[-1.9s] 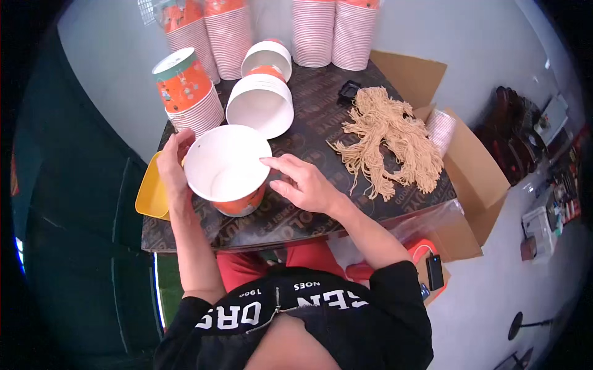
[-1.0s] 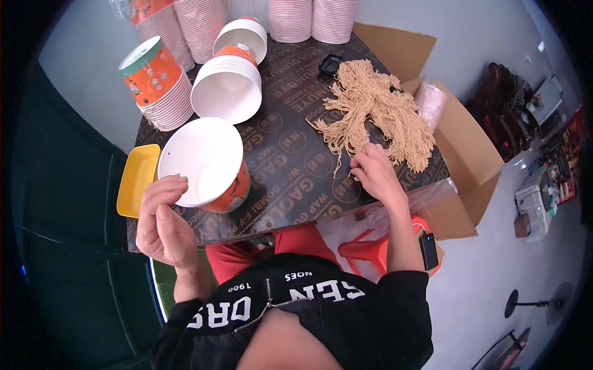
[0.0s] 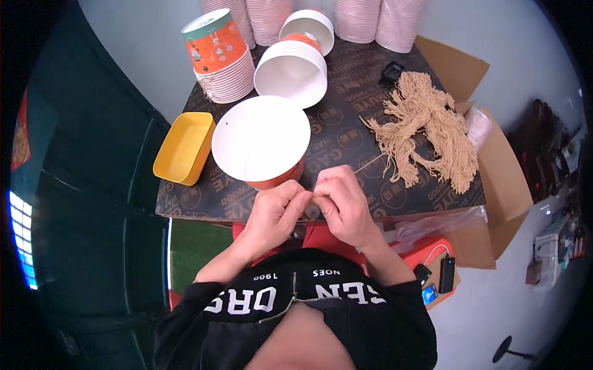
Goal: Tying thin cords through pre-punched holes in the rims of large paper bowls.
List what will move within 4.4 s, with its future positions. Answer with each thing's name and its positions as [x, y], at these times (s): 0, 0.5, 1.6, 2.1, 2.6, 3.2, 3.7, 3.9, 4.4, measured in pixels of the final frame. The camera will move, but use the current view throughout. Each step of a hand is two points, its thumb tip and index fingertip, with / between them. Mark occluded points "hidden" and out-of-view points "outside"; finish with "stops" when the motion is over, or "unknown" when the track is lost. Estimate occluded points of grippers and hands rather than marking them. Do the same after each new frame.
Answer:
orange paper bowl with white interior: [262, 142] [262, 142] [262, 139] [263, 139] [264, 141] [262, 145] [278, 157] [274, 158] [265, 154]
thin tan cord: [361, 168] [366, 171] [365, 163] [361, 162] [358, 166] [374, 156] [341, 177] [335, 178] [328, 174]
left hand: [307, 195]/[304, 204] [252, 172]/[254, 188] [283, 156]/[291, 145] [291, 158]/[294, 155] [285, 158]/[285, 160] [301, 167]/[301, 160] [278, 153]/[276, 154] [272, 146]/[265, 147] [263, 136]/[258, 137]
right hand: [313, 200]/[318, 196] [320, 178]/[324, 182] [307, 162]/[311, 164] [303, 159]/[306, 157] [302, 171]/[304, 169] [323, 157]/[314, 148] [444, 215]/[447, 209] [450, 276]/[460, 264] [383, 327]/[404, 316]

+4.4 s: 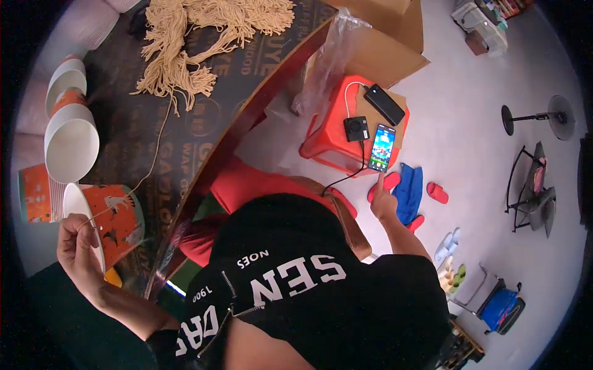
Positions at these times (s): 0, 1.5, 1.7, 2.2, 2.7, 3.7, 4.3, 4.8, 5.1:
orange paper bowl with white interior: [104, 225] [103, 225] [103, 226] [98, 226] [81, 248] [83, 250] [83, 246] [82, 242] [83, 238]
thin tan cord: [151, 170] [151, 169] [150, 168] [146, 174] [118, 182] [88, 202] [84, 195] [90, 195] [91, 197]
left hand: [83, 226]/[85, 228] [83, 228]/[85, 233] [82, 225]/[84, 230] [83, 231]/[85, 238] [85, 218]/[86, 220] [90, 217]/[90, 215] [88, 209]/[88, 210] [97, 209]/[92, 206] [94, 208]/[88, 208]
right hand: [377, 197]/[384, 172] [369, 149]/[397, 143] [369, 148]/[397, 141] [369, 142]/[392, 132] [231, 75]/[211, 60] [93, 207]/[83, 207] [93, 202]/[90, 205] [90, 195]/[86, 197] [92, 197]/[87, 199]

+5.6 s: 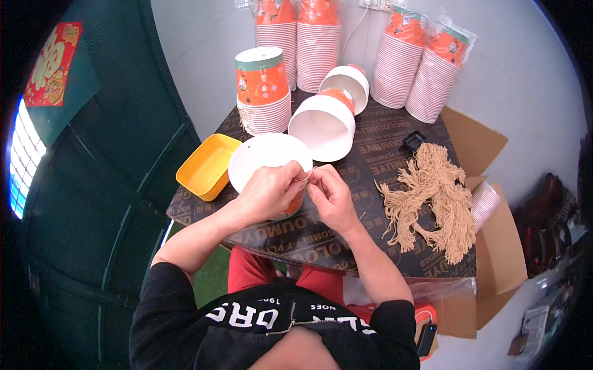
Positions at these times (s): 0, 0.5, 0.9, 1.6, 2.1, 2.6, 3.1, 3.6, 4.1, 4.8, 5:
thin tan cord: [311, 179] [311, 183] [318, 197] [315, 183] [317, 187] [312, 189] [314, 192] [313, 191] [310, 192] stops
left hand: [300, 182]/[297, 178] [301, 182]/[298, 179] [310, 184]/[306, 178] [304, 168]/[301, 170] [305, 169]/[303, 168] [297, 183]/[294, 182] [301, 195]/[300, 190] [305, 191]/[302, 189] [304, 187]/[301, 186] [299, 187]/[300, 185] [299, 191]/[300, 188]
right hand: [310, 185]/[307, 178] [314, 186]/[314, 181] [315, 186]/[314, 181] [322, 186]/[323, 188] [321, 193]/[322, 192] [320, 184]/[321, 183] [313, 186]/[314, 186] [311, 187]/[314, 185] [310, 192]/[312, 189] [308, 193]/[306, 192] [307, 192]/[306, 191]

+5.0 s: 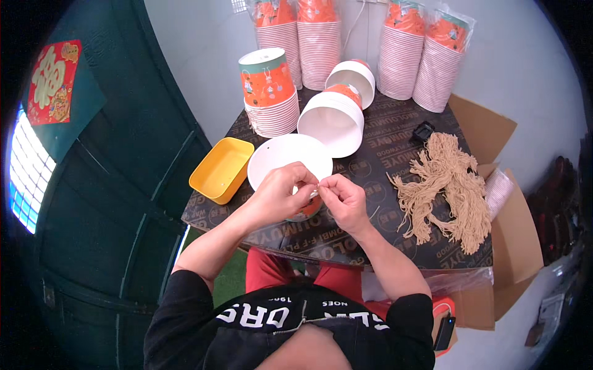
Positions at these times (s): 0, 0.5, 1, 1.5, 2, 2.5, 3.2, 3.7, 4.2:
thin tan cord: [321, 189] [321, 191] [341, 194] [345, 196] [348, 194] [331, 186] [338, 186] [322, 210] [313, 215]
left hand: [312, 189]/[312, 185] [309, 187]/[307, 187] [308, 191]/[304, 192] [288, 184]/[294, 183] [251, 189]/[258, 184] [313, 191]/[308, 189] [340, 219]/[334, 206] [314, 237]/[309, 239] [296, 251]/[293, 249]
right hand: [320, 189]/[318, 189] [322, 195]/[324, 187] [338, 191]/[335, 187] [340, 188]/[335, 187] [349, 173]/[348, 182] [338, 187]/[336, 195] [357, 169]/[350, 179] [334, 198]/[326, 188] [303, 249]/[302, 240]

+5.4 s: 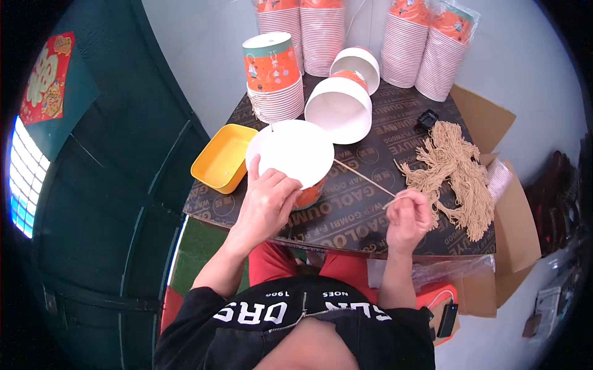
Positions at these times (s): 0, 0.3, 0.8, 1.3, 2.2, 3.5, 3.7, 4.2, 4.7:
orange paper bowl with white interior: [291, 162] [301, 167] [296, 170] stops
thin tan cord: [363, 177] [376, 168] [343, 178] [340, 180] [338, 178] [321, 164] [320, 169] [319, 178] [322, 181]
left hand: [295, 193]/[295, 190] [296, 200]/[298, 197] [304, 205]/[304, 202] [292, 199]/[291, 193] [310, 195]/[314, 190] [320, 191]/[319, 191] stops
right hand: [404, 198]/[402, 197] [443, 191]/[435, 188] [337, 210]/[337, 209] [333, 215]/[334, 217] [323, 204]/[324, 201] [337, 163]/[333, 152] [343, 180]/[342, 174] [331, 190]/[332, 185] [331, 194]/[334, 191]

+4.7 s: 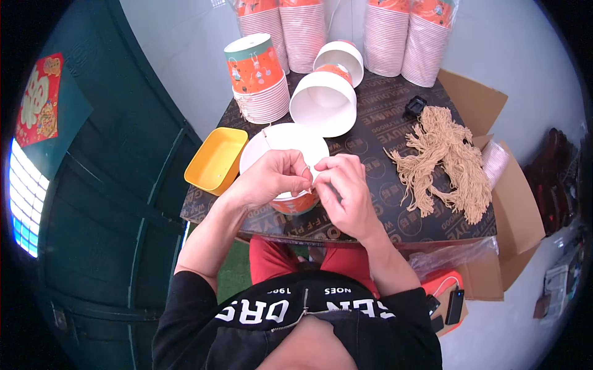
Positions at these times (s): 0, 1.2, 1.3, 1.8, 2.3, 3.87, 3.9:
left hand: [309, 186]/[305, 180] [301, 181]/[297, 178] [302, 182]/[298, 179] [294, 169]/[290, 175] [303, 179]/[299, 178] [302, 189]/[303, 185] [302, 189]/[303, 185]
right hand: [319, 186]/[320, 182] [312, 181]/[313, 179] [312, 181]/[315, 179] [318, 199]/[320, 198] [313, 186]/[314, 181] [316, 193]/[317, 187] [316, 193]/[318, 187]

